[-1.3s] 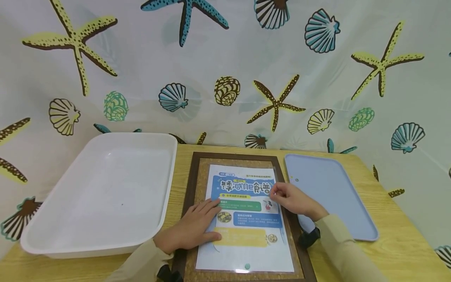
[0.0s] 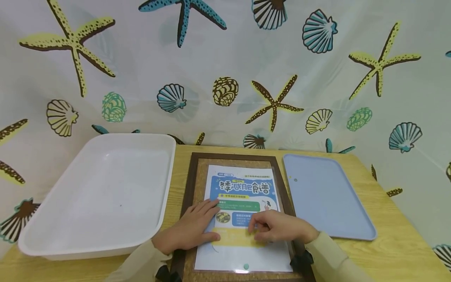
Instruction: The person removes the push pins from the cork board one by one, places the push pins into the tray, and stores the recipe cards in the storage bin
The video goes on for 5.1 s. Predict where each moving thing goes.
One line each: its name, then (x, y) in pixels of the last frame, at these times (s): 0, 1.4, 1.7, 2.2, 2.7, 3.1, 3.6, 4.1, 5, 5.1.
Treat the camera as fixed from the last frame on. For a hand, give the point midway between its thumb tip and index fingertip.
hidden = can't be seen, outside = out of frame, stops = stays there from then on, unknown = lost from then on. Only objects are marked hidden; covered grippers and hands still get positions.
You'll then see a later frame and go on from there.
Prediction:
right hand: (238, 226) (233, 250) (233, 251) (232, 254) stops

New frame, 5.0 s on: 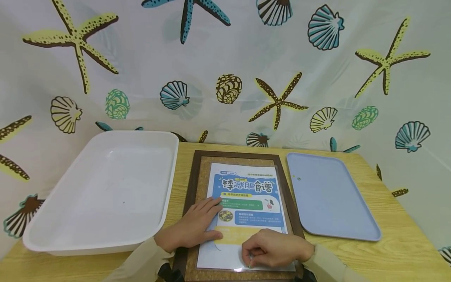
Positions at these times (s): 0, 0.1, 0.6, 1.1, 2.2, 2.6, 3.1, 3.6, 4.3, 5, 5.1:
green push pin: (251, 264) (252, 268) (253, 267) (249, 261) (252, 240) (263, 224) (280, 204) (284, 198) (293, 187) (302, 179) (302, 179)
right hand: (234, 253) (236, 254) (237, 254) (235, 249) (238, 232) (247, 217) (261, 200) (267, 193) (275, 182) (284, 176) (284, 176)

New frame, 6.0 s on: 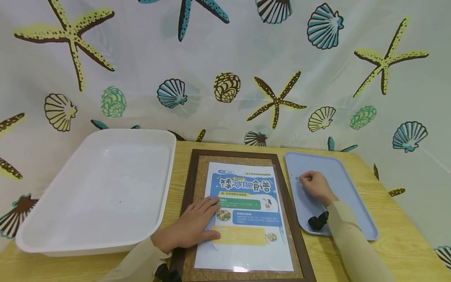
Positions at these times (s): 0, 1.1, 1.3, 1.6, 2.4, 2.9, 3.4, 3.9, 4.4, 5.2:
right hand: (281, 175) (263, 182) (261, 185) (258, 189) stops

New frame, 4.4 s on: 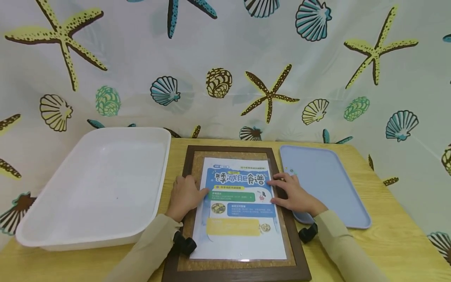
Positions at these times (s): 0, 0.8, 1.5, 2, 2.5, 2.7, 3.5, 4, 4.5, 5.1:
laminated recipe card: (237, 204) (237, 204) (238, 205) (239, 204) (239, 203) (240, 203) (240, 195) (240, 186) (237, 185) (223, 182)
left hand: (193, 183) (195, 179) (194, 177) (197, 177) (197, 173) (197, 173) (196, 167) (193, 165) (189, 163) (176, 162)
right hand: (253, 185) (253, 185) (253, 186) (253, 186) (254, 186) (253, 186) (258, 178) (259, 176) (259, 173) (248, 171)

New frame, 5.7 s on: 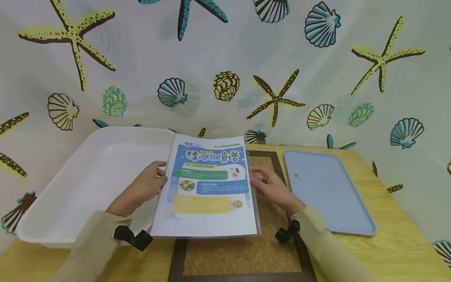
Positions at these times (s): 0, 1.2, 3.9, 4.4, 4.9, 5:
laminated recipe card: (207, 183) (153, 180) (115, 190) stops
left hand: (162, 166) (110, 163) (70, 154) (95, 154) (111, 155) (113, 155)
right hand: (235, 171) (192, 168) (168, 161) (179, 160) (198, 160) (201, 160)

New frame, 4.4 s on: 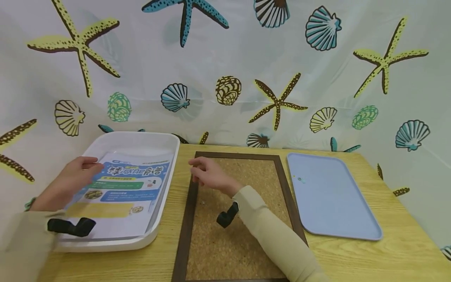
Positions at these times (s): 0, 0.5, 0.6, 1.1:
left hand: (100, 159) (115, 159) (117, 159) unknown
right hand: (182, 163) (200, 163) (203, 163) unknown

